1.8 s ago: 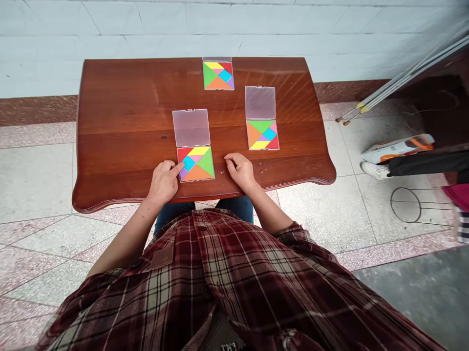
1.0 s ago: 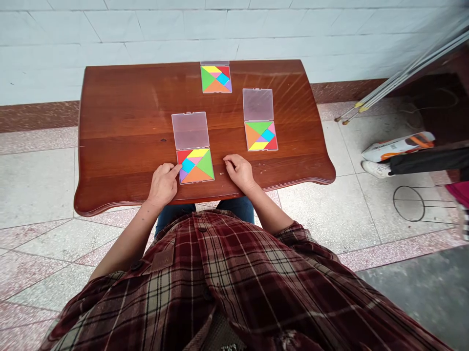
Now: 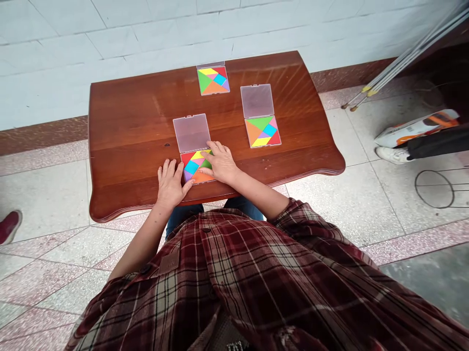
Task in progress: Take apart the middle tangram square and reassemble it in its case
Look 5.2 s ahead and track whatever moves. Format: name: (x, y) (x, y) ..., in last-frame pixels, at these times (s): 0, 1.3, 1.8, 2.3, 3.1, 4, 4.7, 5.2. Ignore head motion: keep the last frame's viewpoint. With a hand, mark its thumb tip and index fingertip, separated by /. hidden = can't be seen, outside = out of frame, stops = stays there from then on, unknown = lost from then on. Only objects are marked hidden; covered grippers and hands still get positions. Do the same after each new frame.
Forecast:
clear plastic tangram case: (194, 149) (189, 142) (175, 117) stops
clear plastic tangram case: (260, 116) (260, 117) (257, 115) (251, 120) (232, 138) (233, 145) (232, 142) (250, 131)
left hand: (193, 180)/(183, 164) (193, 172)/(179, 156) (182, 146)/(169, 134) (177, 149)/(168, 136) (228, 176)/(231, 163) (216, 177)/(218, 165) (220, 179)/(216, 162) (204, 124)/(207, 118)
right hand: (196, 170)/(201, 154) (270, 147)/(275, 139) (245, 138)/(273, 123) (238, 147)/(264, 129) (227, 170)/(243, 149) (244, 167)/(244, 157) (246, 167)/(244, 156) (261, 152)/(260, 146)

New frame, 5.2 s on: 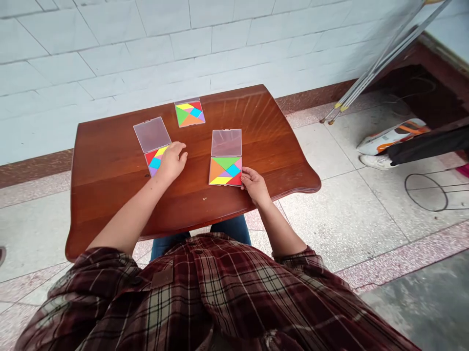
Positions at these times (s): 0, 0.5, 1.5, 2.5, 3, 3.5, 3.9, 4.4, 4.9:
clear plastic tangram case: (155, 147) (155, 147) (155, 147) (148, 144) stops
clear plastic tangram case: (226, 158) (234, 136) (241, 136) stops
clear plastic tangram case: (189, 112) (189, 110) (206, 150) (197, 158) (185, 168) (188, 179) stops
blue square tangram piece: (196, 113) (195, 114) (211, 167) (206, 173) (196, 180) (201, 194) stops
red triangle tangram piece: (196, 105) (197, 106) (215, 158) (209, 163) (198, 172) hidden hidden hidden (201, 181)
yellow parallelogram tangram piece: (185, 106) (185, 106) (202, 154) (189, 165) (174, 179) (171, 197) stops
small pink triangle tangram piece: (189, 111) hidden hidden (200, 169) (190, 179) (193, 190) stops
large green triangle tangram piece: (181, 115) (178, 113) (193, 160) (191, 173) (180, 180) (186, 194) stops
large orange triangle tangram piece: (191, 121) hidden hidden (199, 182) (194, 192) (198, 203) stops
small purple triangle tangram piece: (202, 118) (201, 119) (215, 173) hidden hidden (206, 204) stops
left hand: (184, 154)/(187, 148) (206, 125)/(181, 112) (221, 179)/(197, 157) (168, 161)/(149, 150) (184, 195)/(186, 185) (182, 202)/(185, 195) stops
right hand: (239, 177)/(240, 170) (246, 155)/(245, 150) (253, 158)/(248, 154) (198, 190)/(206, 170) (200, 197)/(198, 185) (200, 185)/(193, 181) (190, 185)/(188, 182) (201, 184)/(196, 183) (204, 195)/(201, 184)

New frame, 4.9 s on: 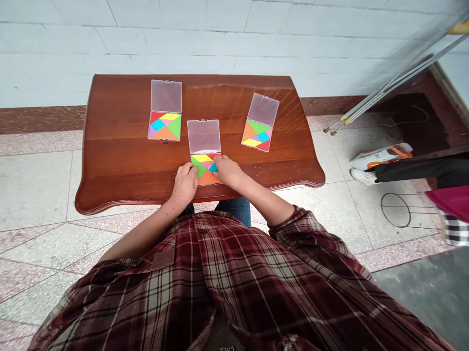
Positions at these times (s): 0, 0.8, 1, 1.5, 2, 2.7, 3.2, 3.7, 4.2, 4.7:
blue square tangram piece: (213, 168) (220, 164) (237, 164) (241, 164) stops
right hand: (216, 172)/(214, 162) (222, 163)/(223, 162) (240, 161)/(239, 161) (205, 160)/(202, 157) (204, 160)/(201, 154) (209, 160)/(202, 153) (201, 159)/(196, 158) (214, 156)/(206, 151) (220, 163)/(218, 157) (221, 160)/(218, 155)

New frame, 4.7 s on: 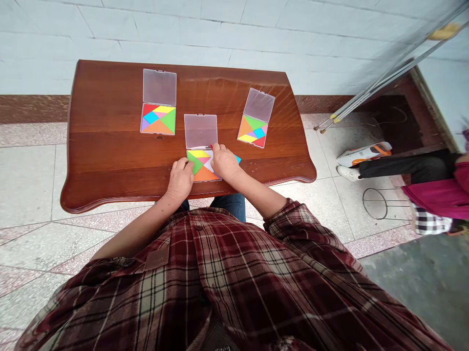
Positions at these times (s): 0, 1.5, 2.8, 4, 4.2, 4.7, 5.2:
red triangle tangram piece: (209, 148) (240, 153) stops
yellow parallelogram tangram piece: (199, 153) (203, 148) (235, 156) stops
small pink triangle tangram piece: (203, 160) (203, 160) (237, 150) (239, 154) stops
large green triangle tangram piece: (195, 164) (195, 164) (195, 164) (220, 152) (251, 156) (255, 163) (255, 163)
left hand: (189, 173)/(195, 167) (189, 172)/(193, 166) (188, 172)/(194, 167) (187, 172)/(191, 158) stops
right hand: (216, 156)/(213, 150) (208, 155)/(210, 157) (236, 156)/(235, 155) (222, 150)/(226, 151) (251, 152)/(257, 155) (222, 165)/(218, 161) (203, 174)/(203, 167)

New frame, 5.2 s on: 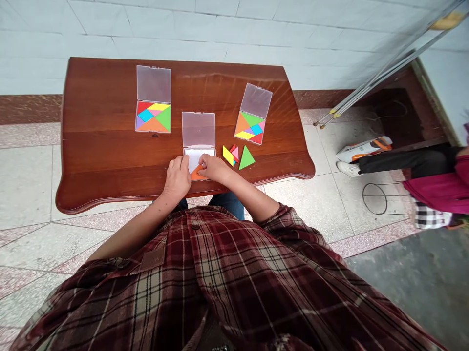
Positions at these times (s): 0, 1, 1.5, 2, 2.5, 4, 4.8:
large orange triangle tangram piece: (197, 174) (244, 153) (246, 157) (247, 155) (247, 155) (247, 155) (237, 157)
small purple triangle tangram piece: (214, 170) (214, 170) (214, 170) (213, 177) (213, 176) (260, 158) (254, 156)
right hand: (200, 173)/(200, 166) (248, 149)/(252, 152) (251, 156)/(248, 154) (213, 178)/(208, 174) (214, 178)/(210, 178) (260, 156)/(260, 156) (231, 162)/(240, 151)

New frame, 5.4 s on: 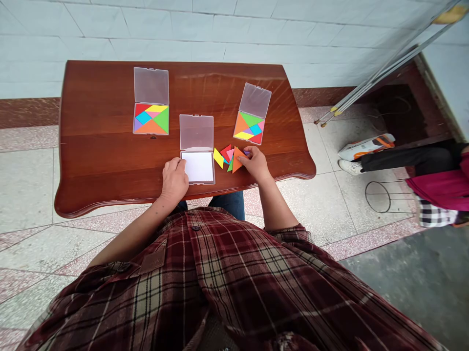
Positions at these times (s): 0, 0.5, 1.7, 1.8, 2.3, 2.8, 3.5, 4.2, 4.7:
large orange triangle tangram piece: (237, 159) (244, 152) (191, 163) (192, 164) (198, 165) (202, 165) (210, 162) (203, 158) (198, 156)
right hand: (237, 159)/(242, 152) (249, 147)/(251, 151) (195, 160)/(199, 158) (196, 160)/(200, 158) (205, 160)/(204, 159) (210, 159)/(209, 159) (219, 156)/(213, 157) (205, 160)/(202, 160) (190, 167)/(187, 165)

